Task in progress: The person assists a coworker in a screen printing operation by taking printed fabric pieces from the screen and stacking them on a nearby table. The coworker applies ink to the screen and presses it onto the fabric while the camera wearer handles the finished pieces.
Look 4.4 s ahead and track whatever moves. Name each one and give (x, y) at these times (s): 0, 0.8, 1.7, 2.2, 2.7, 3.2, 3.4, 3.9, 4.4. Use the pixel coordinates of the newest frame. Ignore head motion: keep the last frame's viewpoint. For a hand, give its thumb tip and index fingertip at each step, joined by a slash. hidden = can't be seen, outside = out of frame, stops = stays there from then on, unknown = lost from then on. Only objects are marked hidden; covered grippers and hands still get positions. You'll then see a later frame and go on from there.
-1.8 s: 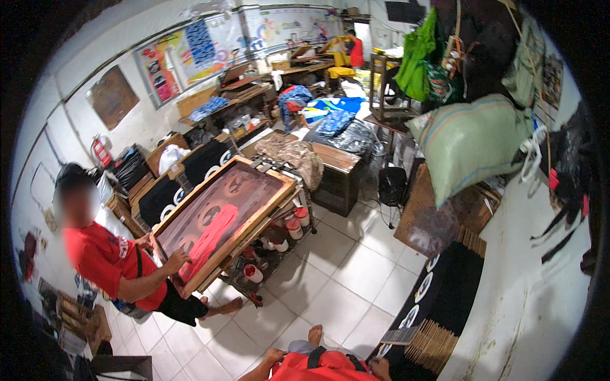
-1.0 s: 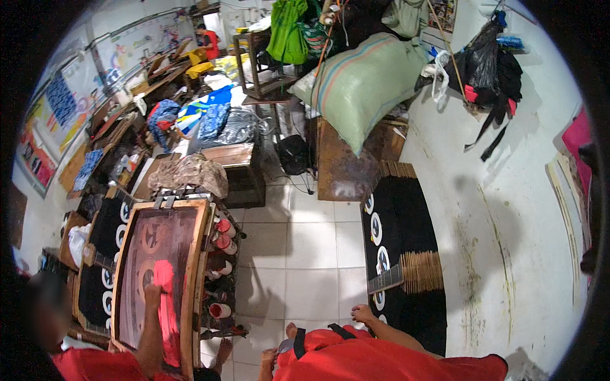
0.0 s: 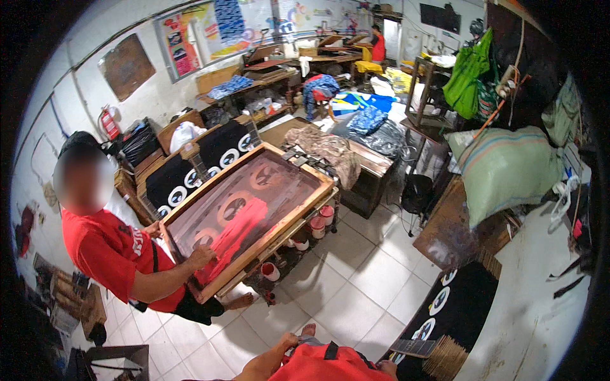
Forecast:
board with black printed fabric: hidden hidden hidden hidden hidden (243, 236) (245, 221) (261, 221) (373, 301)
left hand: (301, 340)/(298, 341) (282, 335)/(282, 338) (293, 311)/(291, 313) (286, 337)/(285, 338) (294, 325)/(293, 326) (217, 299)/(215, 300) (208, 294)/(208, 297) (201, 300)/(205, 304) (274, 319)/(267, 313)
right hand: (380, 362)/(377, 363) (373, 356)/(370, 356) (359, 369)/(359, 368) (371, 353)/(372, 351) (373, 358)/(372, 356) (313, 294)/(313, 295) (277, 255)/(280, 258) (290, 252)/(291, 250) (400, 361)/(403, 353)

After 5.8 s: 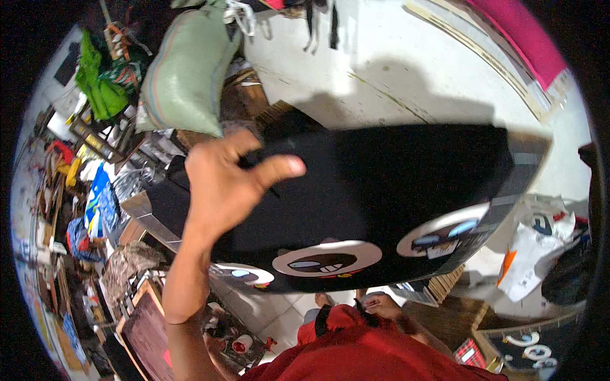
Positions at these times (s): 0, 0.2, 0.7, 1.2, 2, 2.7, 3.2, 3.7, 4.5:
board with black printed fabric: (329, 233) (342, 250) (335, 251) (353, 249) (365, 242) stops
left hand: (295, 163)/(257, 161) (349, 233)/(324, 216) (352, 260)/(349, 244) (316, 324)/(308, 317) (320, 334)/(310, 333) (318, 332)/(310, 332) (316, 337)/(308, 338) (303, 335)/(295, 334) (298, 324)/(290, 323)
right hand: (366, 307)/(365, 303) (393, 312)/(394, 301) (360, 268)/(358, 260) (367, 264)/(368, 259) (387, 259)/(388, 258) (392, 257)/(393, 253) stops

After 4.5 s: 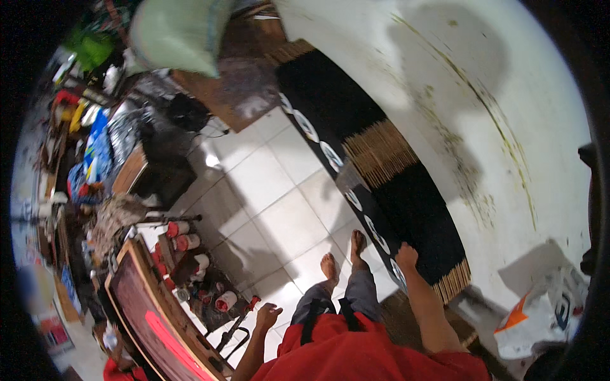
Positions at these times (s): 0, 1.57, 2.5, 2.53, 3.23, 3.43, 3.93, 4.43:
left hand: (282, 309)/(275, 305) (194, 159)/(200, 149) (248, 236)/(253, 239) (247, 237)/(252, 240) (256, 278)/(262, 280) (257, 284)/(262, 286) (249, 287)/(253, 290) (321, 268)/(323, 270)
right hand: (399, 254)/(404, 248) (285, 183)/(285, 182) (265, 167)/(268, 167) (266, 167)/(269, 167) (272, 189)/(274, 190) (266, 198)/(266, 199) (291, 193)/(294, 194) (292, 180)/(292, 181)

